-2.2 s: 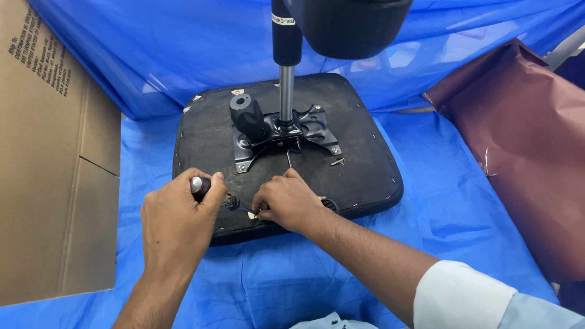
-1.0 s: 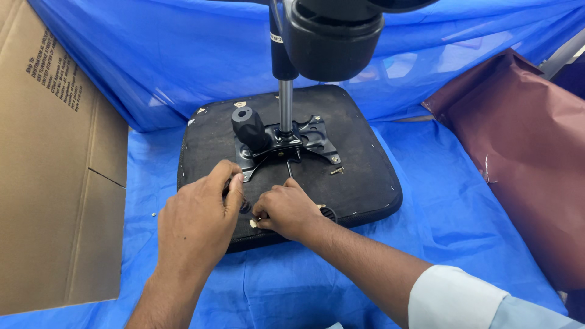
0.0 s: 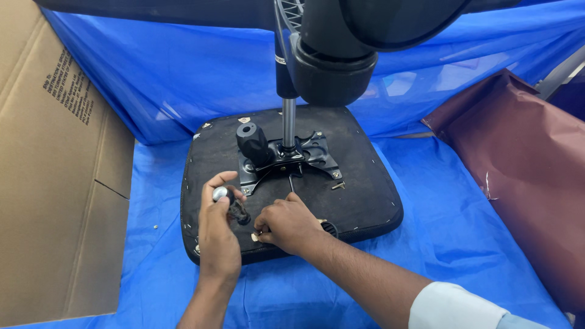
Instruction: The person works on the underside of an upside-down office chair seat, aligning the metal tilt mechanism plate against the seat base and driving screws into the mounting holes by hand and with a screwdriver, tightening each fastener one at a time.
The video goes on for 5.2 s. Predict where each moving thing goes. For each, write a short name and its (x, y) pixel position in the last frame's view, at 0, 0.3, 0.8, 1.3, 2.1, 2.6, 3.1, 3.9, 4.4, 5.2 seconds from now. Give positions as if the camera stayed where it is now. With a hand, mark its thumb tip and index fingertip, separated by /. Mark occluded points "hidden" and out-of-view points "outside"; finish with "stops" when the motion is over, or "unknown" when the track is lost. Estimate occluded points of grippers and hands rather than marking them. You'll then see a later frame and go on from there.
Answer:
black screwdriver with silver cap: (228, 200) (224, 206) (221, 205) (219, 210) (226, 205) (226, 204) (228, 208) (224, 211) (227, 210) (229, 204)
left hand: (225, 189)/(236, 175) (242, 189)/(233, 193) (237, 196)/(233, 195) (233, 198)/(232, 201) (240, 203)/(237, 197) (240, 204)/(237, 192) (245, 201)/(240, 198) (237, 195)/(226, 199) (237, 199)/(230, 198) (239, 193)/(232, 197)

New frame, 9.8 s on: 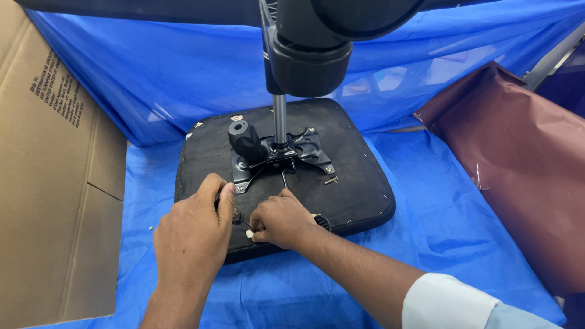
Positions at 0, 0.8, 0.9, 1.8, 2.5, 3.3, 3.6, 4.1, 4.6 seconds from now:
black screwdriver with silver cap: (218, 199) (233, 214) (234, 214) (231, 214) (207, 202) (224, 193) (215, 207) (208, 212) (215, 210)
left hand: (229, 190)/(221, 201) (221, 187)/(218, 190) (222, 187)/(218, 198) (226, 190)/(218, 195) (210, 198)/(210, 198) (230, 188)/(221, 190) (226, 192)/(219, 195) (217, 202)/(214, 192) (224, 203)/(212, 213)

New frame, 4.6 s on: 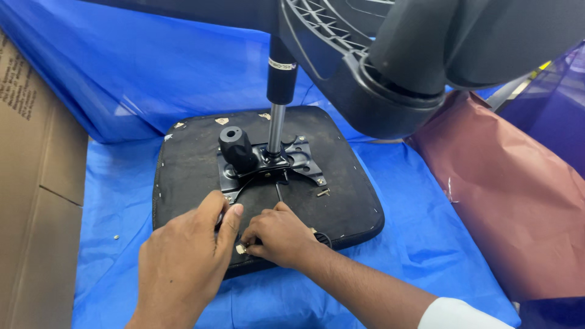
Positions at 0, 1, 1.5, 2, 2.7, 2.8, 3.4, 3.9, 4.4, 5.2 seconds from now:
black screwdriver with silver cap: (220, 220) (227, 216) (224, 216) (220, 218) (225, 218) (222, 218) (233, 215) stops
left hand: (232, 214)/(215, 223) (235, 211)/(231, 201) (233, 209)/(228, 193) (229, 213)/(221, 211) (232, 215)/(225, 208) (229, 217)/(221, 205) (246, 209)/(230, 206) (243, 212)/(234, 204) (243, 209)/(236, 198) (243, 208)/(234, 198)

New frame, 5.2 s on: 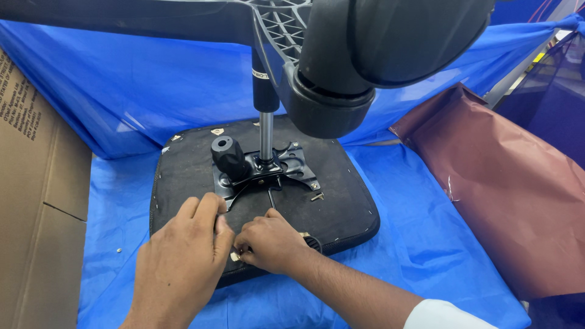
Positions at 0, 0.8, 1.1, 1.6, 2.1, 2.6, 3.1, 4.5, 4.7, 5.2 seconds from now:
black screwdriver with silver cap: (218, 222) (218, 219) (222, 224) (217, 220) (223, 210) (216, 216) (214, 216) (218, 219) (213, 219) (208, 221)
left hand: (224, 218)/(217, 209) (225, 214)/(218, 212) (233, 217)/(221, 215) (241, 210)/(237, 210) (231, 214)/(234, 203) (228, 217)/(232, 205) (222, 215)/(227, 195) (216, 214)/(226, 193) (232, 211)/(221, 204) (225, 212)/(222, 209)
right hand: (244, 258)/(246, 257) (244, 259)/(247, 258) (241, 263)/(249, 256) (239, 259)/(247, 256) (239, 266)/(248, 259) (241, 279)/(248, 258) stops

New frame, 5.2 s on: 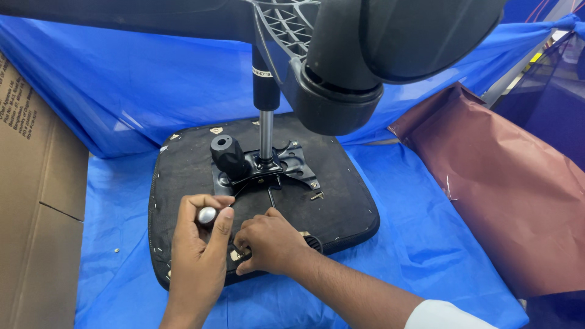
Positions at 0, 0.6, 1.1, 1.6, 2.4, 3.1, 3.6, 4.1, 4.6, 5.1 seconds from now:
black screwdriver with silver cap: (209, 220) (206, 219) (207, 220) (208, 221) (223, 210) (224, 212) (226, 208) (219, 208) (220, 210) (227, 211)
left hand: (227, 211)/(223, 208) (224, 209)/(219, 208) (224, 208)/(223, 212) (227, 207)/(219, 206) (225, 212)/(232, 197) (240, 205)/(237, 203) (238, 208)/(236, 195) (228, 210)/(230, 196) (233, 208)/(232, 200) (241, 209)/(242, 199)
right hand: (241, 276)/(248, 256) (240, 276)/(244, 254) (240, 277)/(244, 254) (242, 276)/(245, 254) (241, 275)/(246, 253) (243, 276)/(249, 255) (242, 275)/(250, 254) (241, 275)/(246, 253) (244, 259)/(249, 255) (241, 259)/(247, 253)

